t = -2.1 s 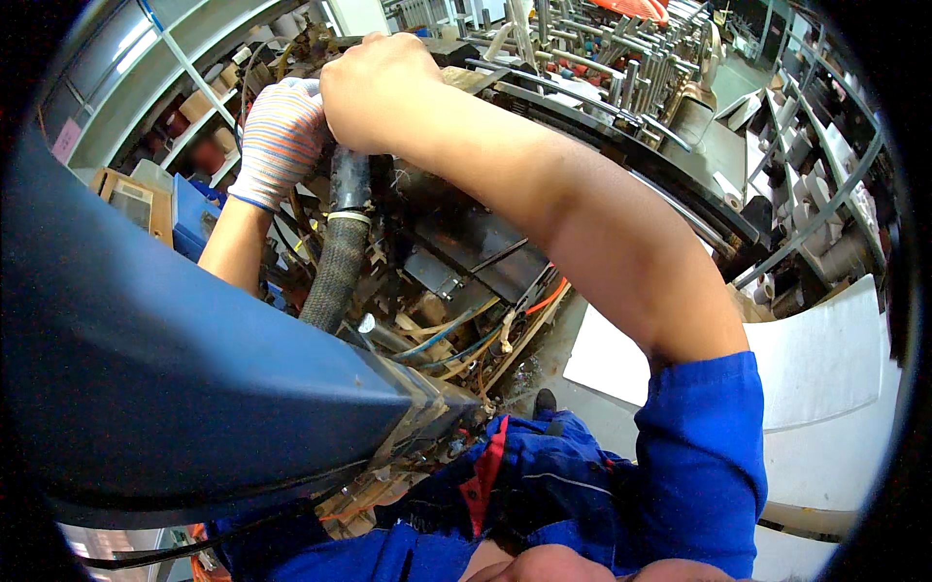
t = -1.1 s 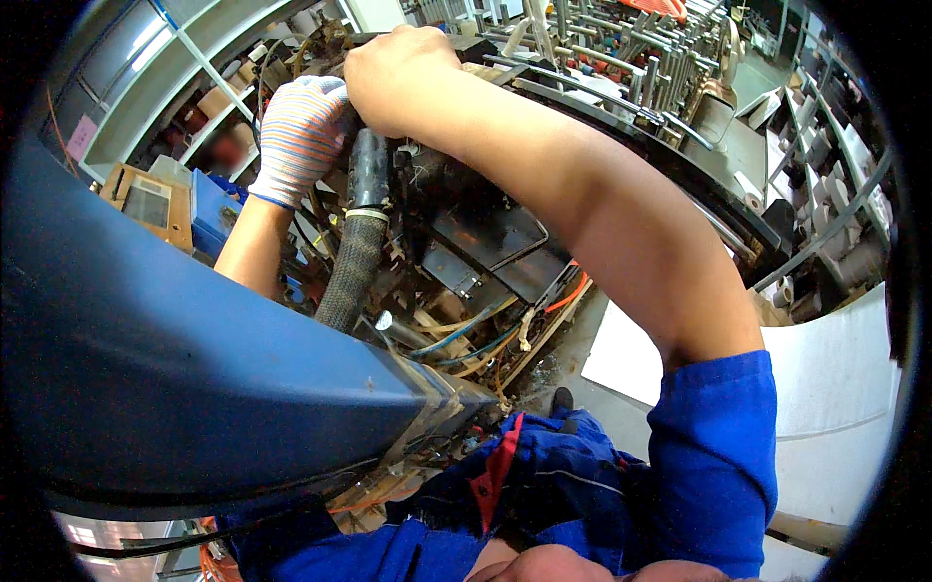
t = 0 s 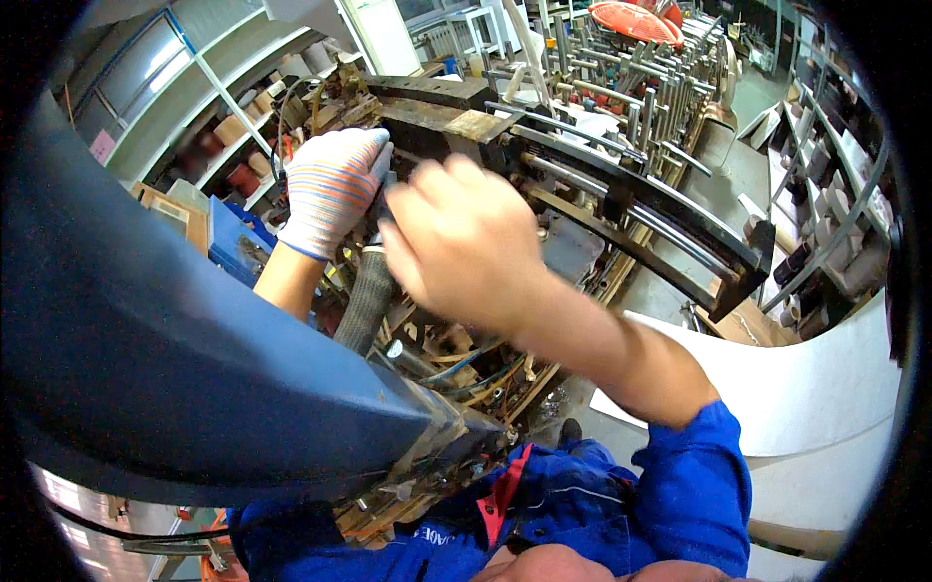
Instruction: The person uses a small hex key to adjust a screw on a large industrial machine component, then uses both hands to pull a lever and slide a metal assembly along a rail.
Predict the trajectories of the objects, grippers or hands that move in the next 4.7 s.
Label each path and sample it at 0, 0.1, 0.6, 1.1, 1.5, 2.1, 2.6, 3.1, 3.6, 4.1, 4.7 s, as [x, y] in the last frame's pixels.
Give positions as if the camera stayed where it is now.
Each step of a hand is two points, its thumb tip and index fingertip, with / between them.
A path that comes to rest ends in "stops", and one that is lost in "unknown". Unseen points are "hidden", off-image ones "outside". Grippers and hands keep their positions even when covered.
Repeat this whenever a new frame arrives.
left hand: [395, 146]/[385, 141] [379, 149]/[357, 155] [365, 157]/[346, 171] [353, 181]/[372, 155] [359, 152]/[357, 148] [349, 180]/[375, 156] [357, 137]/[354, 128] [335, 150]/[345, 130] [325, 174]/[355, 149] [345, 137]/[337, 127] [328, 151]/[343, 131]
right hand: [407, 236]/[413, 211] [466, 322]/[465, 301] [586, 381]/[590, 381] [585, 376]/[587, 376] [574, 392]/[578, 389] [577, 397]/[579, 394] [579, 404]/[585, 402] [580, 412]/[583, 407] stops

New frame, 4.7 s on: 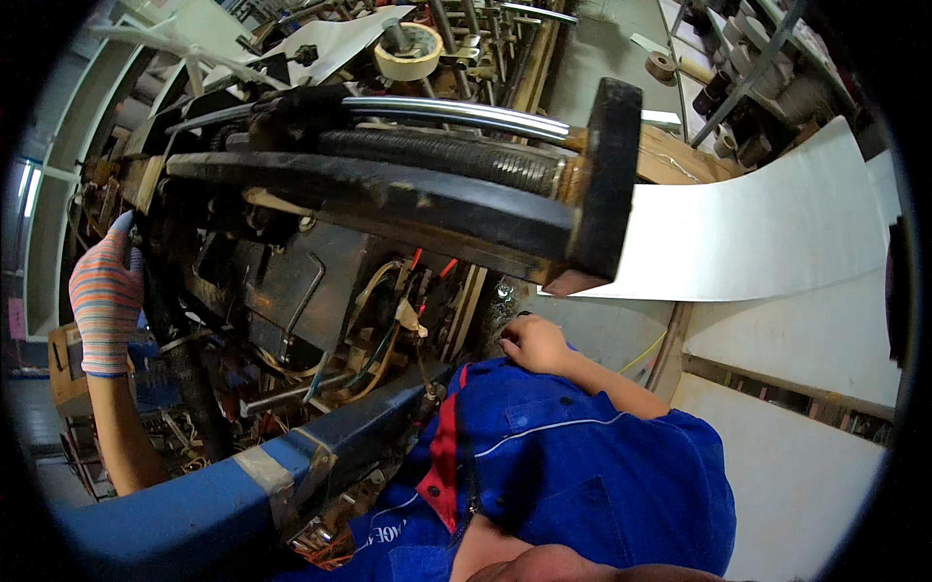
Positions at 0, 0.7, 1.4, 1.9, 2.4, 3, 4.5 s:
small hex key: hidden hidden hidden [139, 242] [143, 238] hidden [101, 301]
left hand: [121, 243]/[123, 214] [131, 245]/[132, 232] [141, 258]/[143, 230] [140, 255]/[133, 236] [138, 249]/[141, 225] [151, 231]/[142, 227] [112, 327]/[108, 319]

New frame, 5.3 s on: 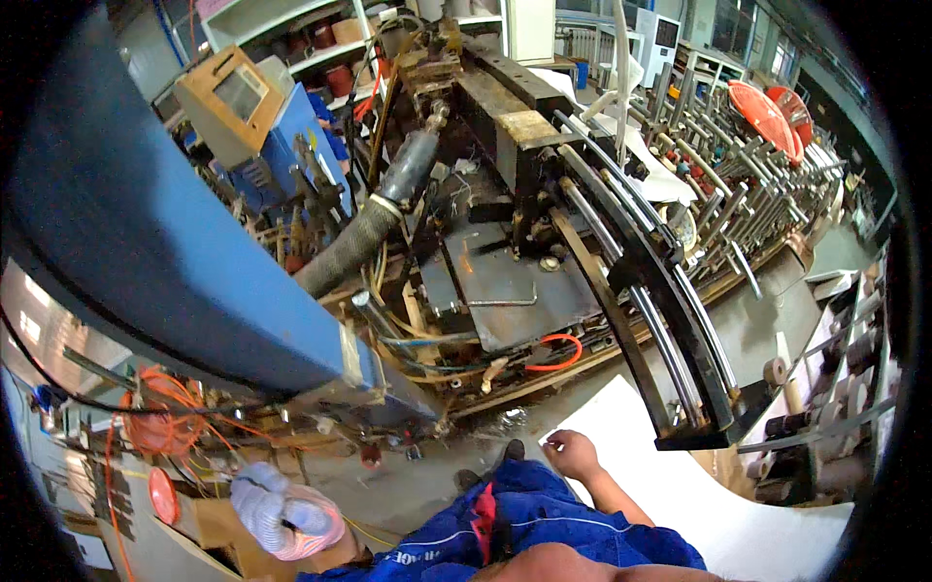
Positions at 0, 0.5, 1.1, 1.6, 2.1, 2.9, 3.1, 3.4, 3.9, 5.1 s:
small hex key: [237, 458] [438, 182] [429, 100] [431, 98] hidden hidden hidden hidden hidden hidden
left hand: [288, 508]/[278, 496] [450, 231]/[442, 215] [435, 118]/[427, 115] [435, 116]/[425, 114] [436, 109]/[422, 109] [445, 97]/[430, 102] [432, 93]/[429, 92] [435, 106]/[432, 98] [440, 107]/[423, 103] [434, 103]/[428, 96]
right hand: [543, 446]/[548, 443] [549, 444]/[548, 434] [573, 428]/[575, 424] [570, 426]/[569, 422] [575, 427]/[573, 423] [573, 424]/[574, 427] [571, 425]/[570, 428] [569, 427]/[567, 428] [575, 426]/[570, 426] [574, 439]/[572, 427]

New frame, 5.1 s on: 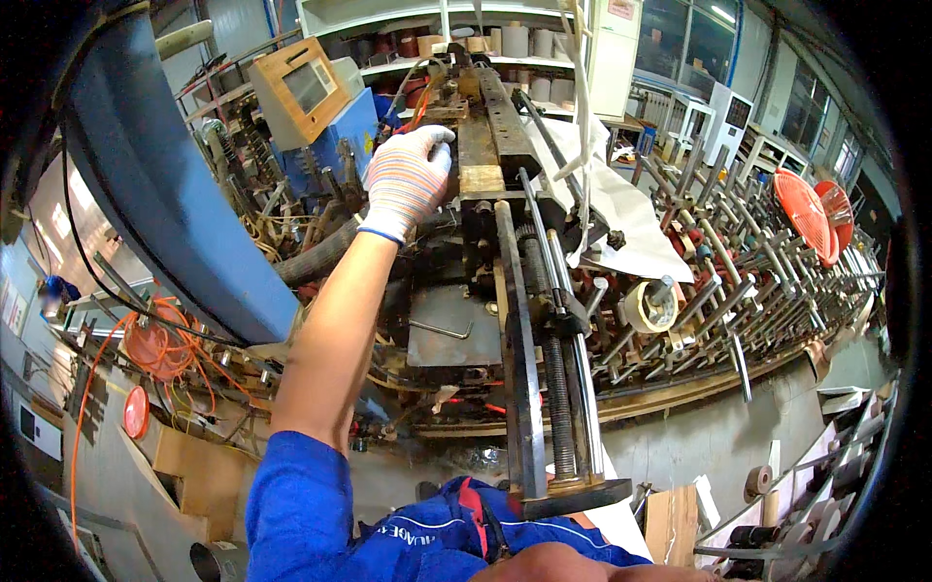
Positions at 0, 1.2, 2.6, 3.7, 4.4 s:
left hand: [446, 145]/[445, 136] [454, 157]/[443, 156] [437, 156]/[449, 143] [440, 146]/[420, 147] [451, 146]/[432, 159]
right hand: [522, 490]/[526, 479] [520, 490]/[523, 482] [523, 491]/[525, 485] [689, 258]/[694, 261] [695, 254]/[701, 253]

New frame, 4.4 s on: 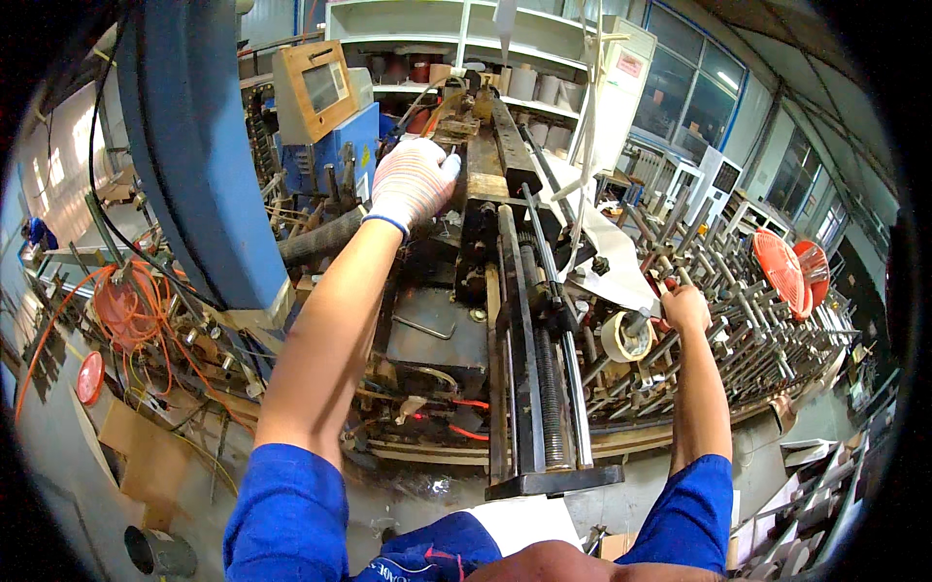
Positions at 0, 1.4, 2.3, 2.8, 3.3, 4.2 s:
left hand: [456, 159]/[435, 169] [455, 166]/[449, 166] [456, 166]/[442, 172] [454, 172]/[448, 168] [440, 178]/[462, 157] [445, 149]/[439, 153]

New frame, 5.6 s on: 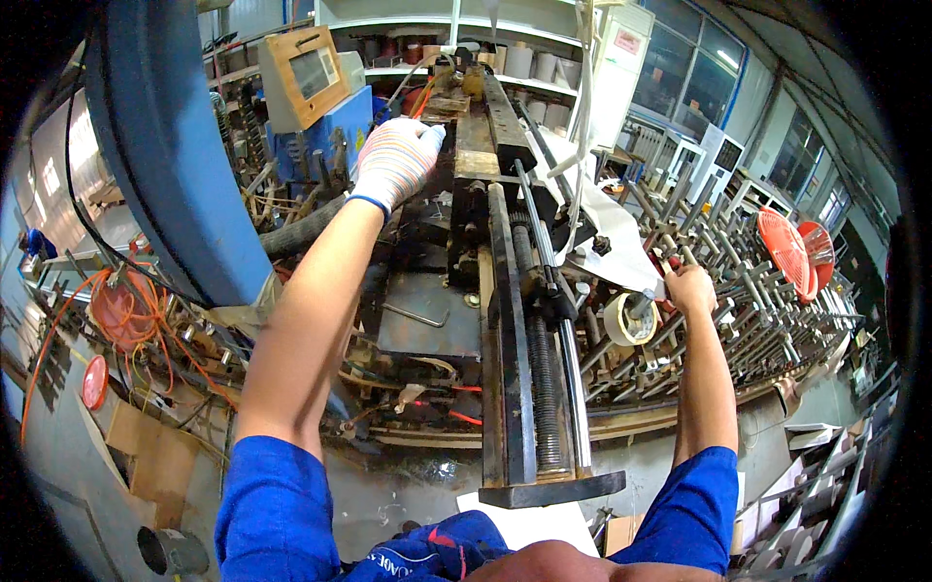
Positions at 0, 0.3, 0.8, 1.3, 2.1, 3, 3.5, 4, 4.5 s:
left hand: [443, 131]/[424, 142] [444, 148]/[430, 149] [430, 161]/[446, 147] [439, 134]/[422, 141] [434, 121]/[418, 126] [440, 144]/[433, 141] [444, 141]/[435, 134] [444, 131]/[437, 131] [431, 140]/[428, 131]

